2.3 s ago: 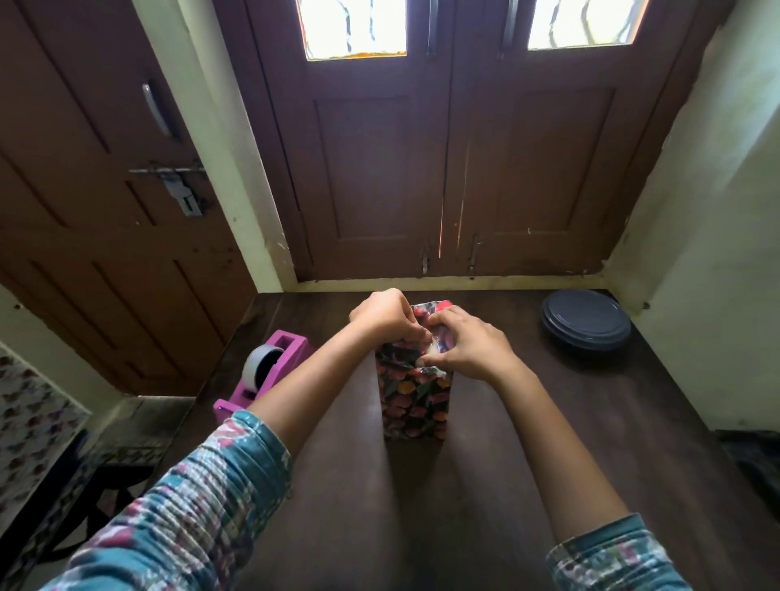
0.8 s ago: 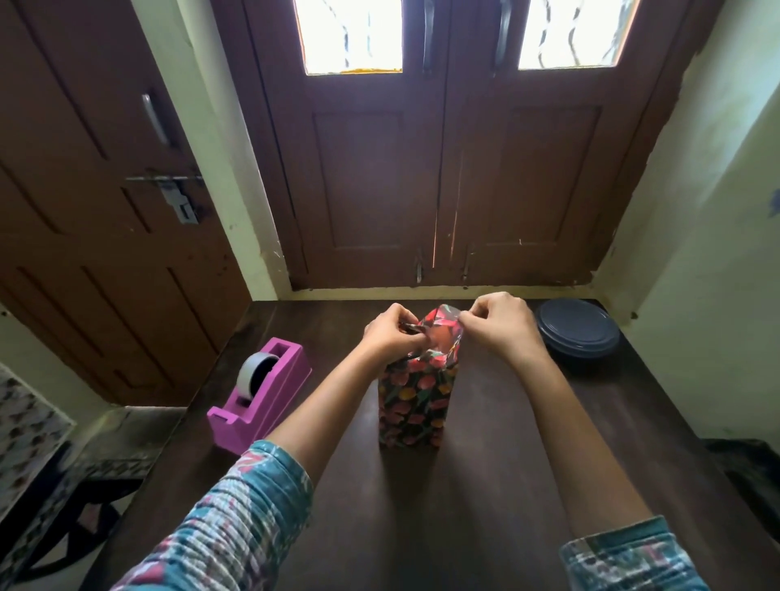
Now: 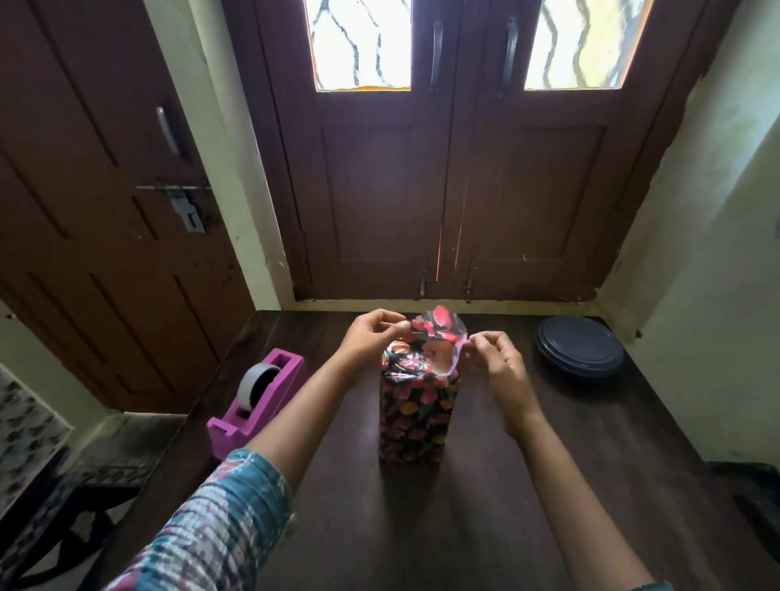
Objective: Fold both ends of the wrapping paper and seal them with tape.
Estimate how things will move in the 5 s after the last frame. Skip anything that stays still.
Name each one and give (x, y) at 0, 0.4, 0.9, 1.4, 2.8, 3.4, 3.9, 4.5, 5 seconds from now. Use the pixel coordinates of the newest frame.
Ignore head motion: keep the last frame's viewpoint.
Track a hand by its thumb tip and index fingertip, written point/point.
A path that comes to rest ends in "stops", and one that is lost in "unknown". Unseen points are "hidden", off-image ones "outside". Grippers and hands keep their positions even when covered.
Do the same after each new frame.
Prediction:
box wrapped in floral paper: (418, 395) (413, 396) (408, 401) (402, 399) (406, 397) (405, 399) (408, 401) (407, 400) (400, 400)
left hand: (411, 325)/(408, 324) (394, 347)/(408, 343) (396, 335)/(414, 328) (413, 316)/(423, 317) (411, 337)/(408, 324) (413, 373)/(414, 357) (426, 361)/(428, 352) (408, 375)/(410, 372) (379, 326)/(374, 319)
right hand: (474, 339)/(465, 340) (438, 370)/(447, 333) (415, 405)/(435, 337) (422, 393)/(427, 344) (422, 388)/(415, 342) (408, 383)/(410, 341) (412, 381)/(416, 339) (411, 387)/(415, 350) (406, 392)/(402, 356)

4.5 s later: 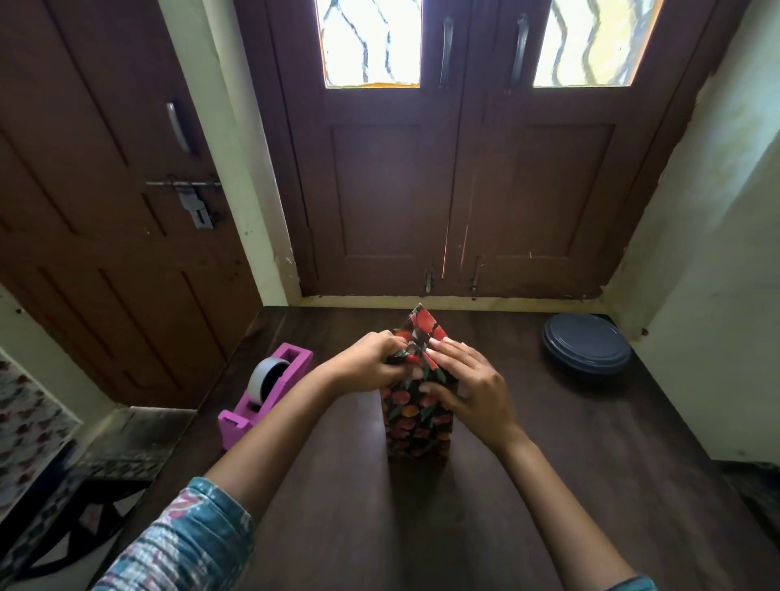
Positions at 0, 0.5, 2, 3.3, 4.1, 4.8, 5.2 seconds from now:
strip of clear tape: hidden hidden hidden (232, 389) (216, 428) (392, 345) (412, 358)
left hand: (420, 369)/(421, 366) (390, 320)/(385, 314) (402, 341)/(403, 340) (218, 385)/(225, 390) (223, 430)/(217, 442) (396, 341)/(383, 359) (418, 351)/(401, 363)
right hand: (422, 380)/(426, 344) (417, 385)/(412, 350) (418, 371)/(412, 342) (408, 370)/(402, 338) (414, 377)/(408, 342) (411, 378)/(414, 322) (410, 378)/(436, 311)

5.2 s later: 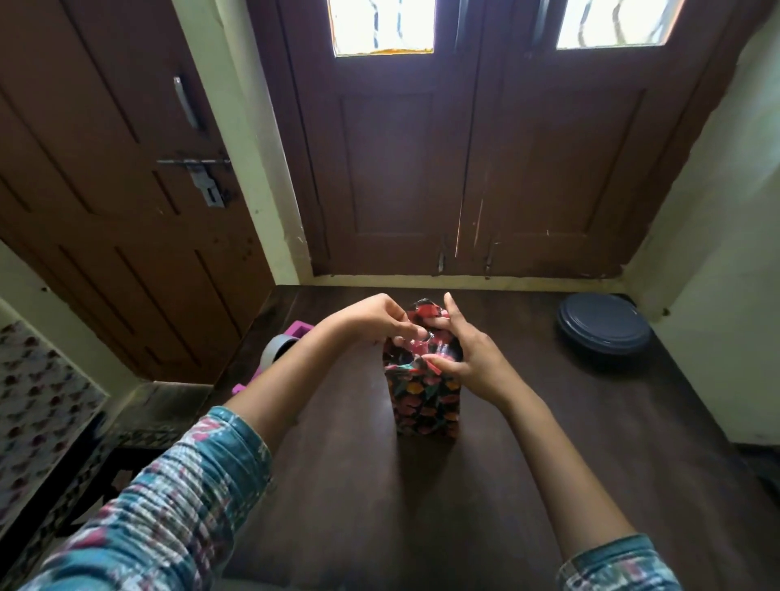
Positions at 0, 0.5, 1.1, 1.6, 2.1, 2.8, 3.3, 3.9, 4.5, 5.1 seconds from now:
left hand: (429, 330)/(412, 342) (422, 329)/(384, 314) (430, 325)/(395, 317) (385, 321)/(394, 308) (395, 383)/(416, 349) (422, 326)/(427, 315) (419, 320)/(418, 313) (434, 342)/(442, 337) (423, 331)/(435, 309) (413, 328)/(412, 312)
right hand: (420, 357)/(447, 290) (415, 351)/(444, 286) (420, 355)/(451, 290) (436, 332)/(449, 294) (439, 366)/(438, 344) (448, 323)/(452, 331) (442, 333)/(438, 326) (450, 338)/(459, 322) (432, 316)/(428, 312) (417, 322)/(425, 322)

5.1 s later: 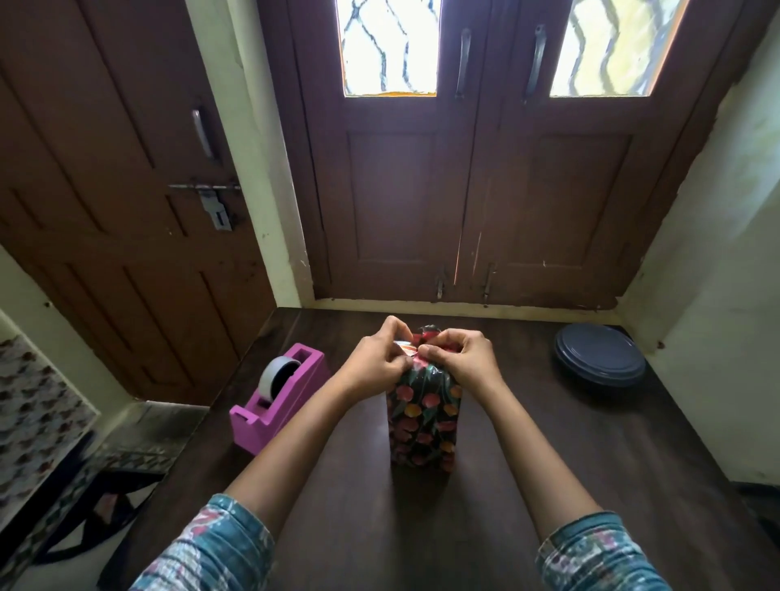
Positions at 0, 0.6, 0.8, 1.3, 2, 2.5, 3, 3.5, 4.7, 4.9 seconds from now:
box wrapped in floral paper: (424, 403) (419, 403) (417, 403) (425, 403) (424, 404) (418, 406) (417, 402) (410, 405) stops
strip of clear tape: hidden hidden hidden hidden hidden hidden hidden hidden (243, 420) (230, 431)
left hand: (411, 353)/(411, 338) (424, 362)/(414, 335) (420, 353)/(408, 333) (428, 354)/(408, 334) (431, 358)/(425, 344) (423, 357)/(412, 338) (293, 350)/(297, 342) (255, 387)/(245, 396) (244, 421)/(240, 432) (228, 426)/(222, 438)
right hand: (415, 348)/(423, 348) (415, 348)/(423, 350) (423, 341)/(437, 338) (421, 376)/(457, 313) (430, 371)/(438, 337) (423, 371)/(424, 348) (419, 369)/(429, 345) (410, 371)/(422, 344) stops

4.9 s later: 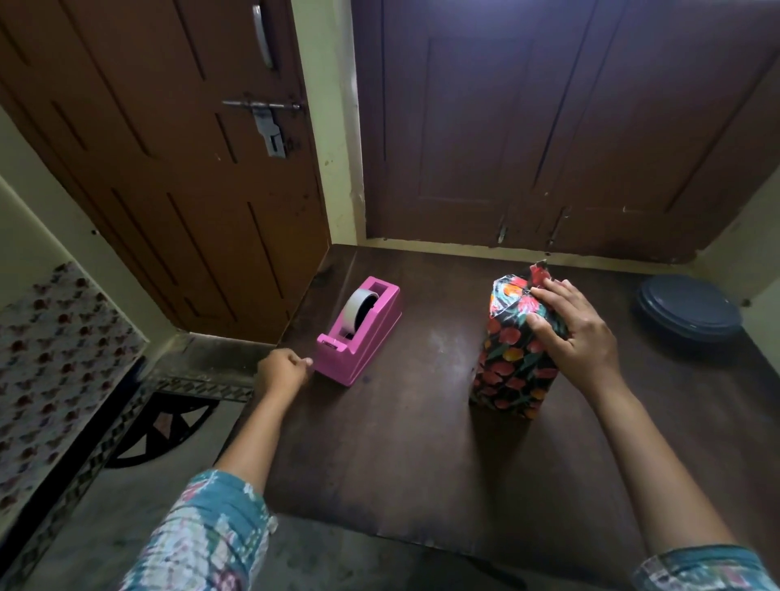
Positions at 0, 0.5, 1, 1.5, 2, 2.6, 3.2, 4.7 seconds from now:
box wrapped in floral paper: (516, 349) (530, 342) (534, 345) (530, 343) (524, 342) (526, 341) (545, 333) (550, 344)
strip of clear tape: (311, 362) (527, 278) (540, 296) (533, 300) hidden hidden hidden hidden
left hand: (309, 358)/(304, 368) (531, 271)/(512, 287) (548, 292)/(524, 298) (545, 297)/(506, 287) (525, 293)/(508, 301) (517, 291)/(511, 297) (515, 302)/(523, 302) (526, 333)/(545, 272)
right hand: (533, 311)/(534, 285) (533, 312)/(532, 296) (537, 310)/(543, 290) (535, 310)/(551, 276) (532, 310)/(557, 276) (540, 281)/(543, 294) (520, 319)/(564, 271) (554, 271)/(554, 279)

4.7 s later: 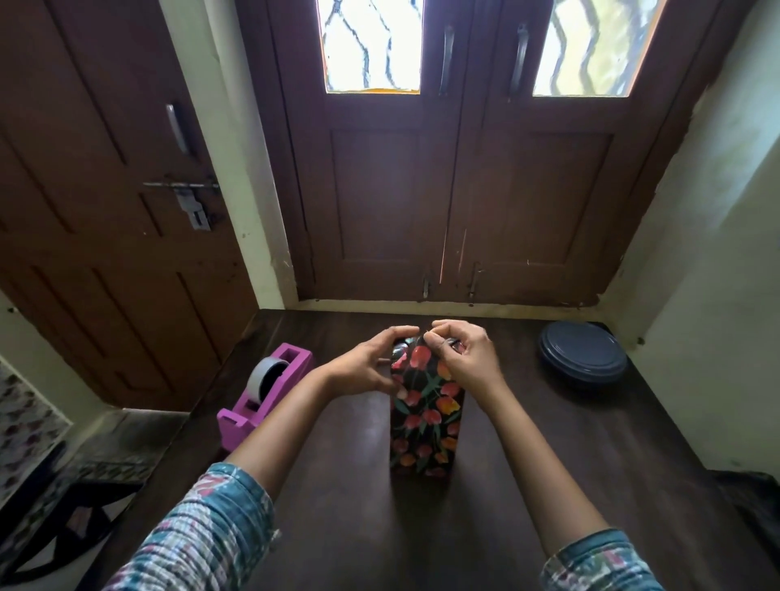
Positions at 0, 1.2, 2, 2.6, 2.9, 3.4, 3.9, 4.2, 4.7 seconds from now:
box wrapped in floral paper: (425, 405) (421, 412) (422, 414) (389, 410) (387, 409) (382, 403) (376, 406) (375, 409) (371, 411)
strip of clear tape: hidden hidden hidden hidden hidden hidden (244, 389) (227, 390) (217, 415)
left hand: (405, 395)/(421, 334) (413, 365)/(412, 336) (413, 366)/(416, 348) (379, 358)/(391, 350) (377, 356)/(390, 350) (261, 371)/(271, 369) (238, 389)/(240, 401) (214, 388)/(219, 393) (214, 423)/(217, 424)
right hand: (422, 335)/(424, 341) (410, 362)/(436, 336) (416, 384)/(444, 342) (387, 386)/(417, 325) (383, 381)/(390, 347) (380, 373)/(391, 348) (376, 381)/(389, 356) stops

